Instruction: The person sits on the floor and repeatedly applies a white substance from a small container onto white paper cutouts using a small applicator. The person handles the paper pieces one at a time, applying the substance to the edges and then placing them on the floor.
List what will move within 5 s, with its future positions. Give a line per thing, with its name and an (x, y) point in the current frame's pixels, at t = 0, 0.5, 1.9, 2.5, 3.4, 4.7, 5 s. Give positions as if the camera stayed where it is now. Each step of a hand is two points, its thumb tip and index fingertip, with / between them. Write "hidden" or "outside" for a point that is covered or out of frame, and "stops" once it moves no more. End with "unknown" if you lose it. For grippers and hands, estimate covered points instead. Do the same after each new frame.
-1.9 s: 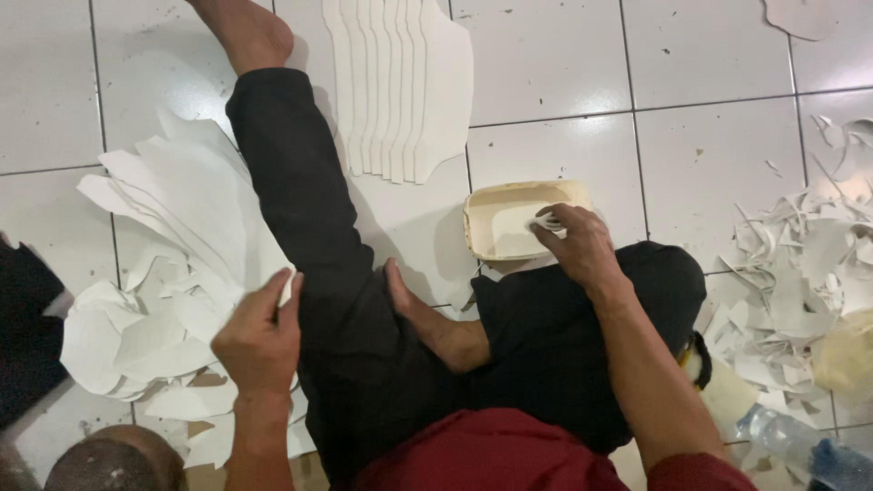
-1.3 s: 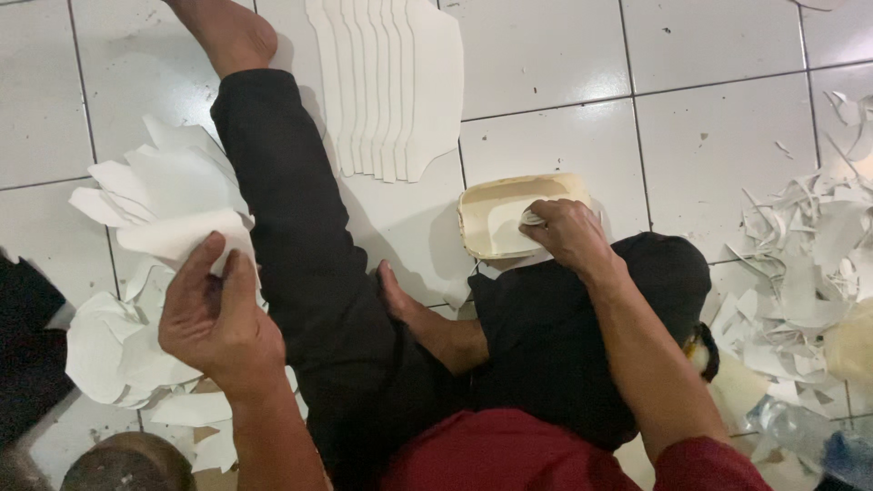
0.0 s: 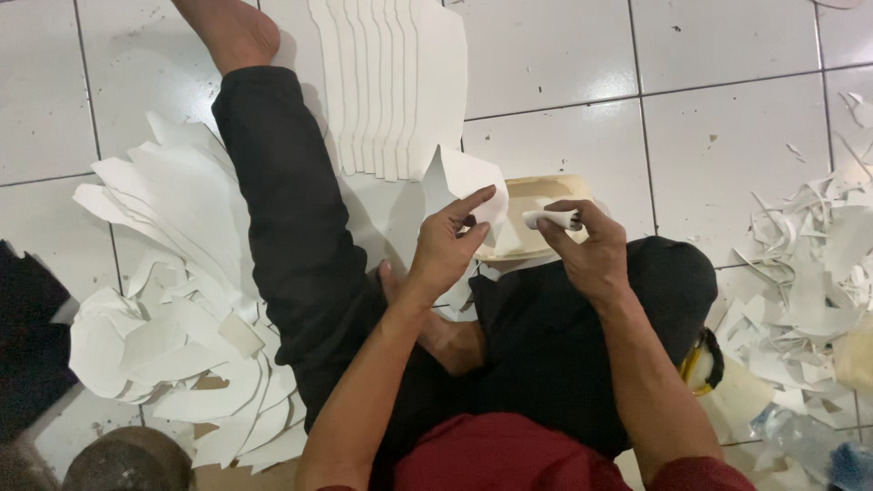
small rolled white applicator: (551, 220) (540, 225) (543, 218) (525, 230) stops
white paper cutout: (461, 184) (467, 187) (465, 187) (469, 184) (468, 194) (409, 231) (412, 203)
left hand: (485, 227)/(489, 189) (492, 230)/(501, 190) (486, 234)/(491, 190) (482, 249)/(498, 204) (467, 259)/(479, 206) (404, 239)/(403, 207) (414, 235)/(416, 194)
right hand: (539, 220)/(549, 206) (525, 229)/(533, 213) (533, 225)/(542, 209) (513, 235)/(517, 223) (505, 229)/(513, 215) (520, 239)/(522, 227) (518, 240)/(524, 227)

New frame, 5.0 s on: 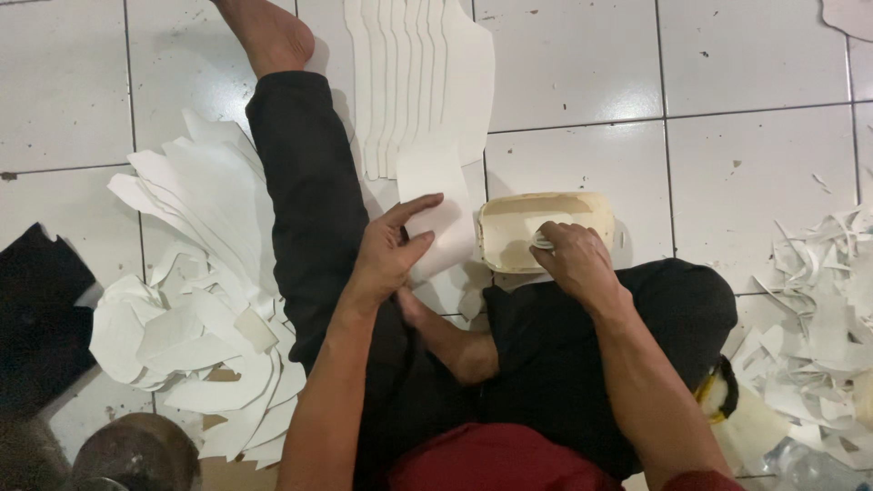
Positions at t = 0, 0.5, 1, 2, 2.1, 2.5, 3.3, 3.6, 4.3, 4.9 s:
small rolled white applicator: (543, 240) (550, 233) (560, 237) (564, 225) (556, 231) (553, 236) (540, 252) (559, 228) (550, 235) (602, 217)
white paper cutout: (435, 211) (446, 216) (482, 251) (486, 257) (485, 257) (485, 260) (482, 272) (487, 272) (488, 273) (466, 222)
left hand: (435, 243)/(440, 203) (448, 227)/(461, 211) (503, 235)/(504, 216) (499, 249)/(508, 201) (498, 234)/(499, 197) (503, 232)/(507, 212) (511, 245)/(522, 225) (513, 251)/(529, 228) (511, 254)/(531, 226) (482, 210)/(485, 180)
right hand: (535, 254)/(542, 242) (536, 240)/(546, 231) (548, 237)/(558, 224) (548, 226)/(558, 215) (539, 238)/(551, 223) (537, 247)/(549, 236) (529, 255)/(538, 242) (548, 227)/(556, 217) (537, 234)/(547, 226) (595, 215)/(604, 209)

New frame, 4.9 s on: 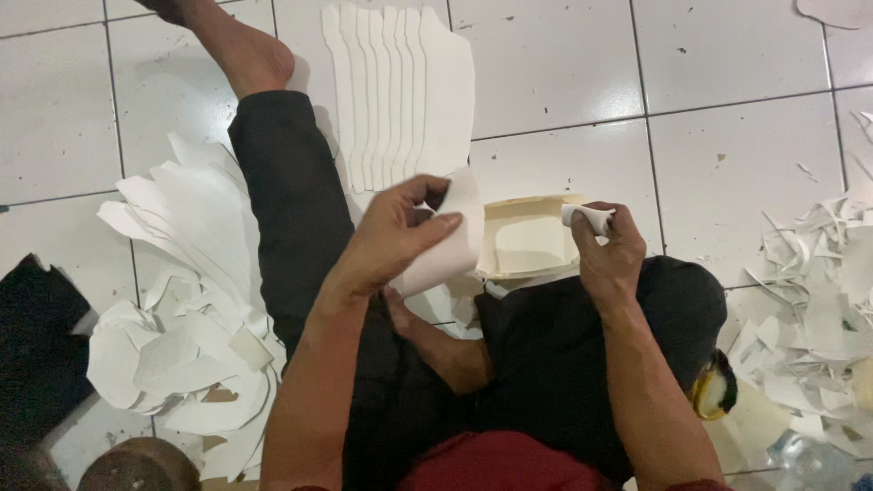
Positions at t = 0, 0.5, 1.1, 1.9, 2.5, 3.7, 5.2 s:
small rolled white applicator: (587, 218) (577, 217) (570, 216) (567, 221) (550, 234) (544, 238) (531, 249)
white paper cutout: (443, 235) (436, 32) (459, 99) (451, 106) (460, 112) stops
white paper cutout: (211, 218) (211, 218) (211, 218) (211, 218) (215, 211) (268, 204) (474, 208)
left hand: (459, 221)/(463, 190) (410, 47)/(397, 43) (444, 179)/(437, 172) (433, 205)/(418, 198) (264, 276)/(240, 273) (311, 239)/(282, 216) (491, 248)/(492, 213)
right hand: (579, 217)/(588, 210) (570, 215)/(576, 212) (563, 216)/(573, 209) (558, 221)/(567, 214) (533, 235)/(544, 225) (531, 246)/(552, 254) (519, 255)/(526, 242)

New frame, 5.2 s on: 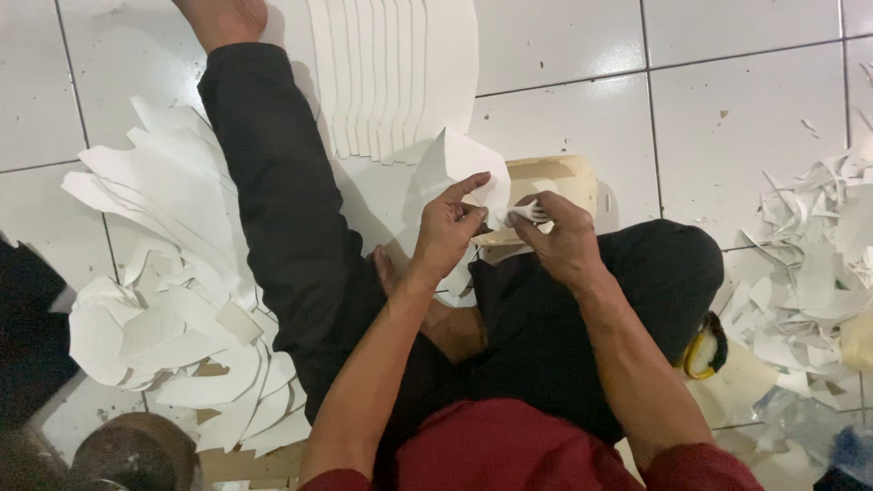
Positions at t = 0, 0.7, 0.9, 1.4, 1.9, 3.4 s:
white paper cutout: (464, 170) (462, 173) (463, 173) (465, 177) (465, 177) (406, 238)
left hand: (482, 212)/(483, 175) (482, 216)/(479, 184) (481, 224)/(482, 187) (481, 225)/(488, 181) (477, 229)/(484, 189) (383, 234)/(380, 200)

